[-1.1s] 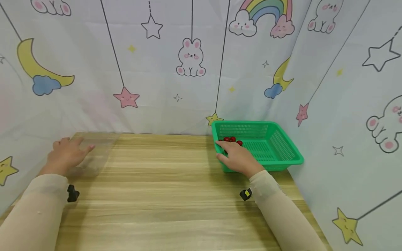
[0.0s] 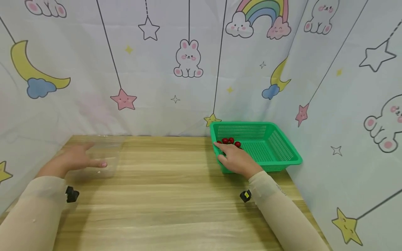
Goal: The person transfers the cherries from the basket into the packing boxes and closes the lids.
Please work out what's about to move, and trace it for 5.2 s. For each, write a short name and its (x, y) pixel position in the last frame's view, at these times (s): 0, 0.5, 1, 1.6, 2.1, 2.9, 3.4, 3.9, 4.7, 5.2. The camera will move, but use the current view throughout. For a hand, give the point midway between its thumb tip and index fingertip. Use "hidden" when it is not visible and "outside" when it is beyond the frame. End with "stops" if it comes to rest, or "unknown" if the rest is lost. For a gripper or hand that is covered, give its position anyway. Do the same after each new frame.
clear plastic packing box: (102, 157) (115, 156) (135, 156) (160, 156) (170, 156) (171, 158) (174, 157) stops
left hand: (98, 153) (109, 159) (130, 159) (157, 159) (167, 159) (161, 157) (162, 159) (164, 157) stops
right hand: (212, 147) (212, 148) (212, 148) (212, 148) (212, 147) (212, 147) (212, 147) (216, 147) (224, 158) (226, 158)

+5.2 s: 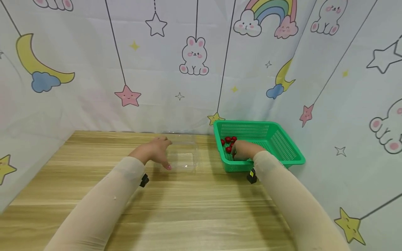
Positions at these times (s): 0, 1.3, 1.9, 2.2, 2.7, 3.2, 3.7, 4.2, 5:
red cherry: (234, 155) (181, 157) (177, 161) (175, 165) stops
red cherry: (241, 143) (241, 143) (241, 143) (241, 143) (241, 143) (241, 143) (241, 143) (240, 145) (229, 122)
right hand: (229, 157) (176, 158) (174, 161) (179, 153) (210, 130) (228, 132) (233, 139) (234, 146) (223, 127)

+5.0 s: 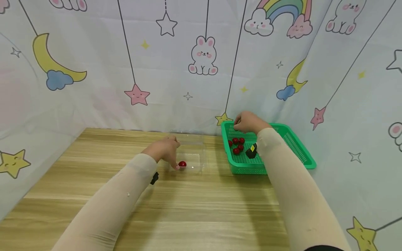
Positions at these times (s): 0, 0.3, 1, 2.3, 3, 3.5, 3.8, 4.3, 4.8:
red cherry: (237, 123) (221, 124) (191, 156) (192, 167) stops
red cherry: (251, 152) (251, 152) (251, 152) hidden hidden (251, 151) (251, 151) (250, 148) (227, 137)
right hand: (231, 127) (215, 129) (187, 156) (206, 142) (241, 148) (244, 152) (244, 152) (242, 148) (219, 139)

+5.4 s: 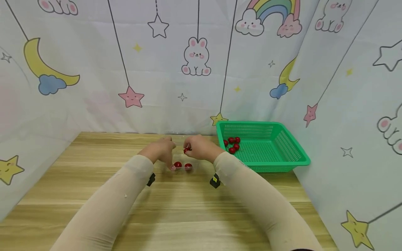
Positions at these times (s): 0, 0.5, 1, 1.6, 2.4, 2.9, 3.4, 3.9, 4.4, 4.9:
red cherry: (187, 150) (184, 161) stops
red cherry: (236, 146) (236, 146) (236, 146) (236, 146) (236, 146) (235, 146) (233, 132) (211, 129) (187, 149) (182, 159)
right hand: (182, 151) (180, 160) (188, 147) (225, 131) (232, 145) (233, 145) (229, 134) (204, 134) (183, 150) (179, 161)

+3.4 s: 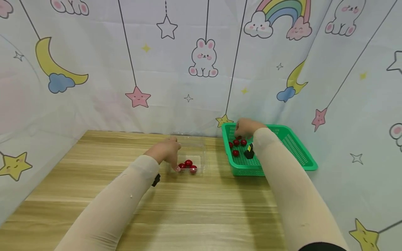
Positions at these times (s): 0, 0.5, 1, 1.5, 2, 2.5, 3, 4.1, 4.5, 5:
red cherry: (239, 135) (216, 130) (192, 150) (187, 160) (186, 165) stops
red cherry: (243, 142) (243, 142) (243, 142) (243, 142) (243, 142) (243, 142) (243, 142) (243, 143) (243, 143) (242, 134)
right hand: (234, 136) (209, 135) (189, 151) (184, 162) (184, 162) (203, 141) (228, 133) (236, 145) (236, 148) (235, 138)

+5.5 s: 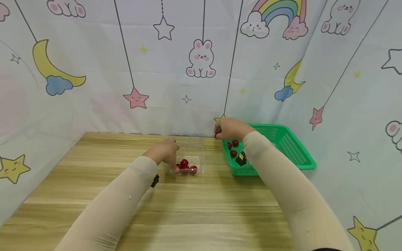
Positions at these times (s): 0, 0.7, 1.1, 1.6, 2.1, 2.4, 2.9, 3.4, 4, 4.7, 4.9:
red cherry: (218, 130) (192, 157) (191, 161) stops
red cherry: (236, 143) (236, 143) (236, 143) (236, 143) (236, 143) (236, 143) (236, 143) (235, 144) (236, 140) (214, 139) (204, 147)
right hand: (212, 136) (188, 158) (186, 160) (189, 148) (216, 131) (230, 135) (228, 143) (228, 146) (230, 141) (209, 140) (199, 148)

